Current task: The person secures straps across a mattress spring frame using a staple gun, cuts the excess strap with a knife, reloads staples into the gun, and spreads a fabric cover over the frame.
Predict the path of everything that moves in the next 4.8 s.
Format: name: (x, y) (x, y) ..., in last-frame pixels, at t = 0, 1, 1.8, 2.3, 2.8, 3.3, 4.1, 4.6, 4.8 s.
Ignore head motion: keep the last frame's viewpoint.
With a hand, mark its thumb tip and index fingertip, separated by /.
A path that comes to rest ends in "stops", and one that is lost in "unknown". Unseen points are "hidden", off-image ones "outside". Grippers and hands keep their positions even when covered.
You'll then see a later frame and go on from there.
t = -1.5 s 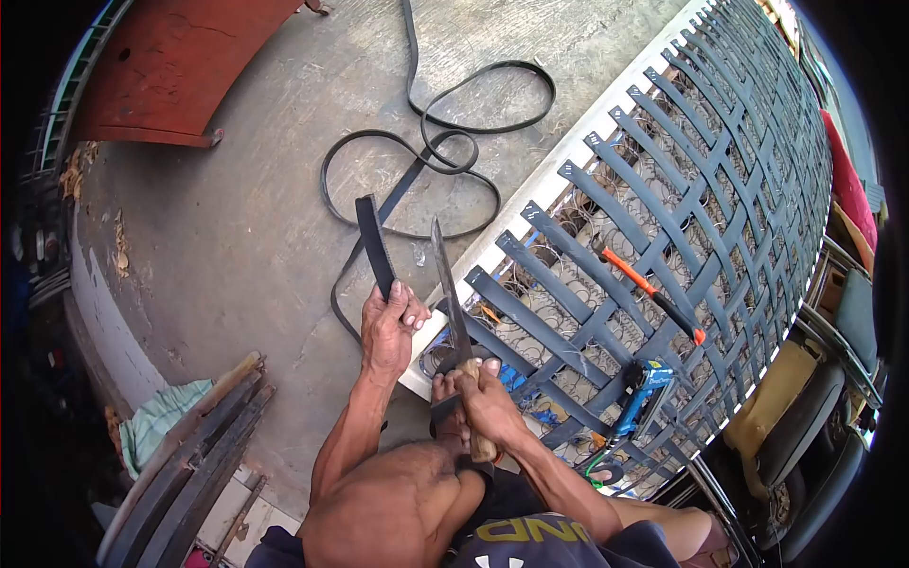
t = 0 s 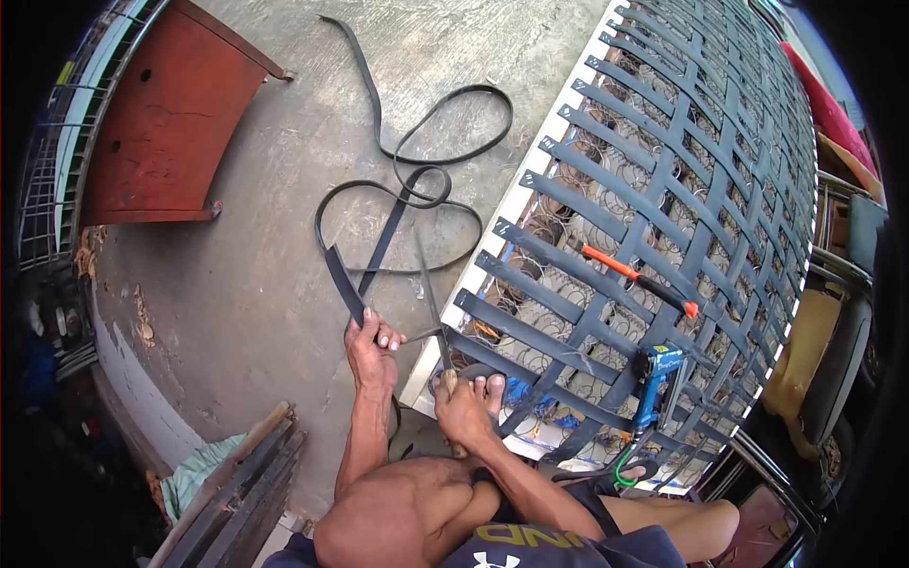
long knife with wooden handle: (439, 338) (421, 329) (683, 437) (630, 559) (633, 498) (646, 499) stops
long black rubber strap: (384, 241) (381, 272) (410, 176) (394, 232) (287, 465) hidden hidden hidden hidden
left hand: (370, 308)/(377, 322) (295, 310)/(306, 323) (415, 192)/(387, 187) (404, 210)/(389, 209) (310, 473)/(301, 451) unknown
right hand: (439, 379)/(455, 376) (430, 381)/(440, 391) (679, 470)/(682, 476) outside (637, 562)/(651, 554) unknown

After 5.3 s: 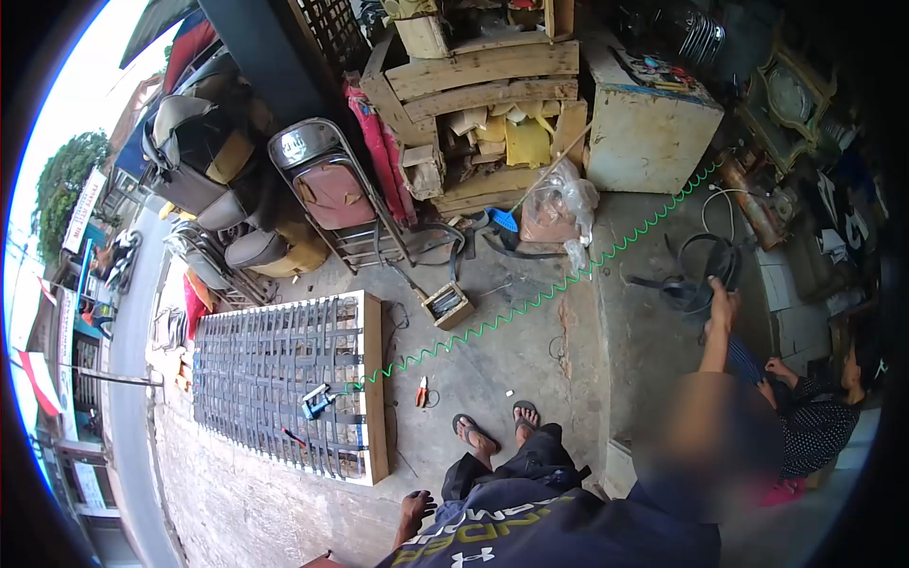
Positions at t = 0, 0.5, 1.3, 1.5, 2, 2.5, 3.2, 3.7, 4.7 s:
long black rubber strap: (702, 277) (591, 129) (458, 250) stops
left hand: (425, 490)/(430, 492) (412, 473)/(417, 473) (463, 498)/(467, 501) (458, 494)/(464, 495) (424, 485)/(431, 483) (399, 503)/(405, 501) (371, 511)/(370, 522) (351, 522)/(356, 531) (366, 510)/(372, 523)
right hand: (715, 278)/(726, 285) (593, 119)/(611, 103) (484, 242)/(487, 223) (506, 412)/(506, 403) (587, 244)/(584, 249) (409, 397)/(407, 394) (297, 454)/(299, 453) (302, 438)/(304, 434) (311, 444)/(313, 440)

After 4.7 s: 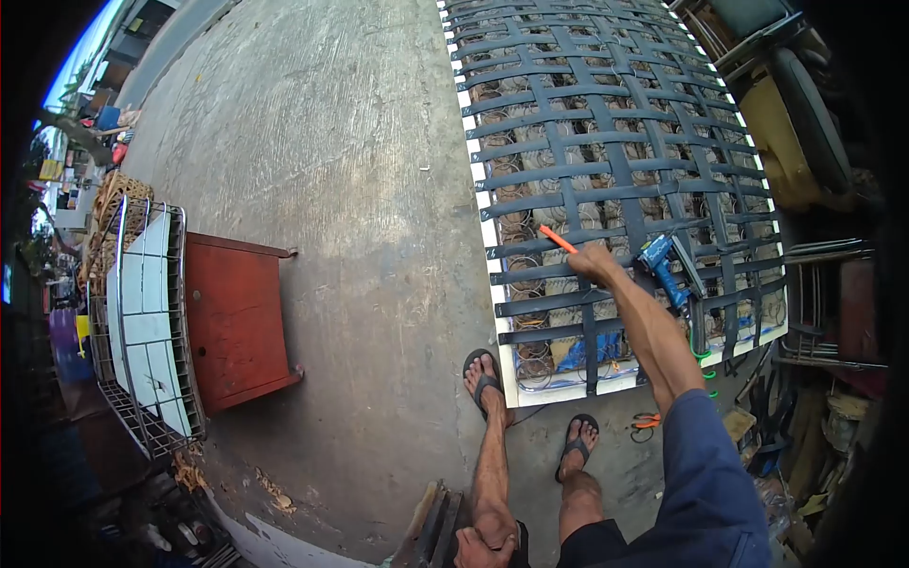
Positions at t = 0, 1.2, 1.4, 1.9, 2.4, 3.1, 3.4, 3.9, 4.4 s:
orange and black hammer: (571, 247) (576, 230) (610, 246) (687, 460) hidden hidden hidden hidden hidden
left hand: (513, 539)/(477, 535) (502, 537)/(466, 528) (503, 538)/(467, 529) (520, 539)/(474, 518) (349, 453)/(345, 442) (246, 313)/(260, 328) (231, 195)/(241, 205) (234, 60)/(237, 64) outside
right hand: (576, 259)/(579, 254) (593, 231)/(596, 229) (632, 263)/(631, 255) (663, 499)/(666, 493) unknown

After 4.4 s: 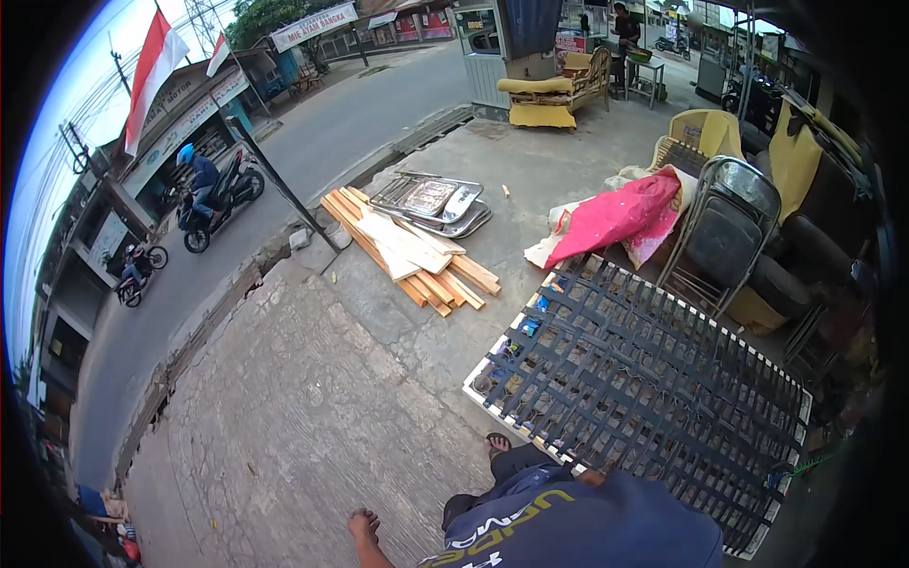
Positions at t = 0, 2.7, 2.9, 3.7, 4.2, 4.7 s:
pink quilted fabric cover: (621, 216) (586, 170) (527, 124) (399, 141) (406, 129) (355, 135)
left hand: (361, 509)/(363, 508) (431, 229)/(430, 234) (430, 169)/(435, 181) (313, 119)/(315, 119) (259, 85)/(254, 83) (225, 144)/(221, 145)
right hand: (578, 479)/(579, 484) (518, 194)/(520, 194) (443, 179)/(442, 179) (345, 195)/(351, 199) (426, 251)/(434, 258) (404, 151)/(418, 132)

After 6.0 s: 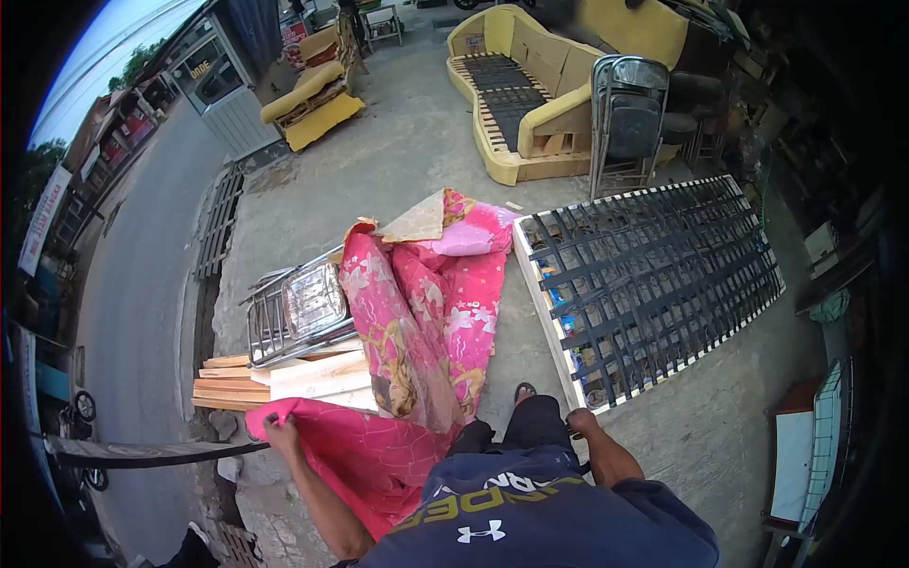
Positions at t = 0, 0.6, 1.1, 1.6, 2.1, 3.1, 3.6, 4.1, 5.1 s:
pink quilted fabric cover: (412, 348) (416, 315) (425, 312) (440, 307) (549, 356) (642, 399) (705, 283) (702, 266) (696, 238)
left hand: (290, 418)/(275, 417) (422, 416)/(405, 425) unknown
right hand: (563, 422)/(563, 423) (538, 297)/(540, 296) unknown

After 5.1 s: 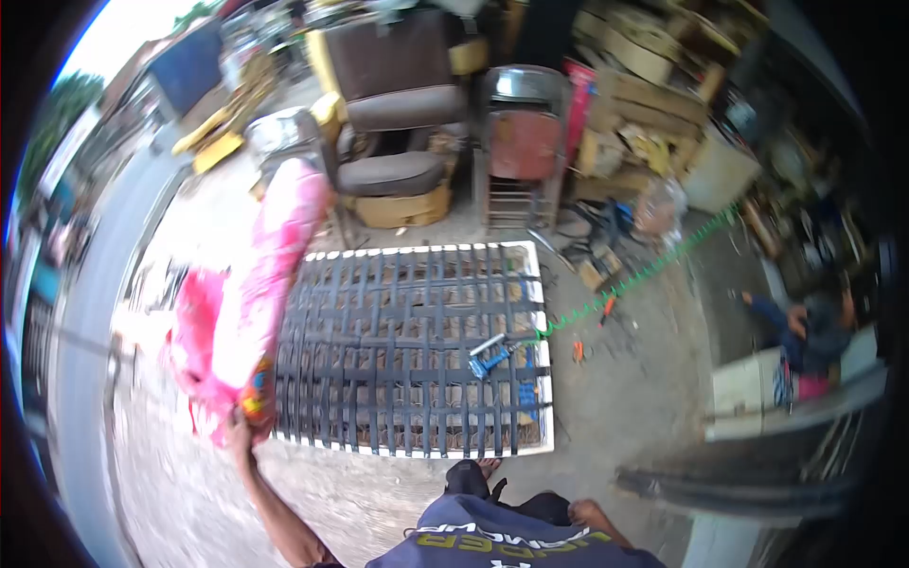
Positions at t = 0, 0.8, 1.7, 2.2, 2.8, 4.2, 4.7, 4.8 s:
blue pneumatic staple gun: (490, 356) (486, 351) (591, 313) (590, 321) hidden hidden hidden hidden
pink quilted fabric cover: (244, 319) (374, 397) (349, 396) (349, 396) (349, 396) (349, 396) (181, 371) (183, 366)
left hand: (237, 406)/(235, 399) (416, 439)/(408, 443) (553, 459)/(550, 462) (550, 508)/(546, 507) outside/(440, 564) (148, 482)/(152, 483) (136, 428)/(139, 430) (139, 425)/(142, 427)
right hand: (572, 503)/(569, 504) (493, 360)/(483, 355) (595, 322)/(592, 311) (564, 398)/(563, 396) (449, 483)/(448, 475) (229, 477)/(238, 477) (160, 369)/(165, 362) (167, 369)/(174, 362)

